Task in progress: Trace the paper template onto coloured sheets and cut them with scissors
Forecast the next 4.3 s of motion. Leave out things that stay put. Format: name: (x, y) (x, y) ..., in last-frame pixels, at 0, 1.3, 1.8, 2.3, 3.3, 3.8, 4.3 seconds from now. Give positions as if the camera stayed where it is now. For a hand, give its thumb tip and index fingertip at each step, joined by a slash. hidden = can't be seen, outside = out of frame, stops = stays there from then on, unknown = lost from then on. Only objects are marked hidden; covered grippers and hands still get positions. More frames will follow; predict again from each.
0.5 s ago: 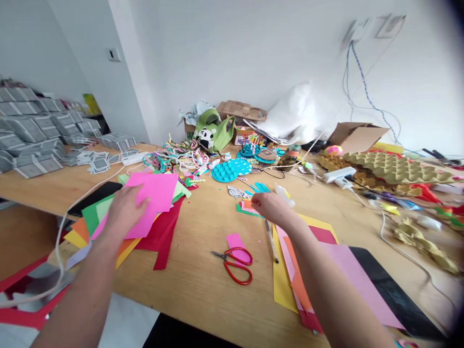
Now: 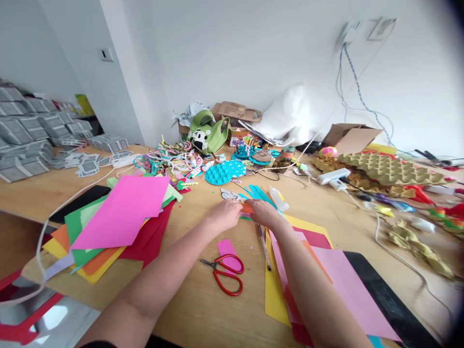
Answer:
small orange paper piece: (246, 208) (253, 196) (254, 196) (253, 196) (249, 201) (247, 210) (248, 211)
left hand: (239, 214)/(242, 214) (238, 214)/(245, 209) (239, 213)/(243, 210) (239, 211)/(240, 212) (236, 211)/(242, 212) (232, 208)/(237, 212) (229, 206)/(235, 209)
right hand: (255, 212)/(245, 203) (262, 199)/(257, 198) (263, 198)/(258, 198) (261, 199)/(256, 199) (258, 202)/(252, 202) (258, 214)/(249, 212) (255, 217)/(249, 210)

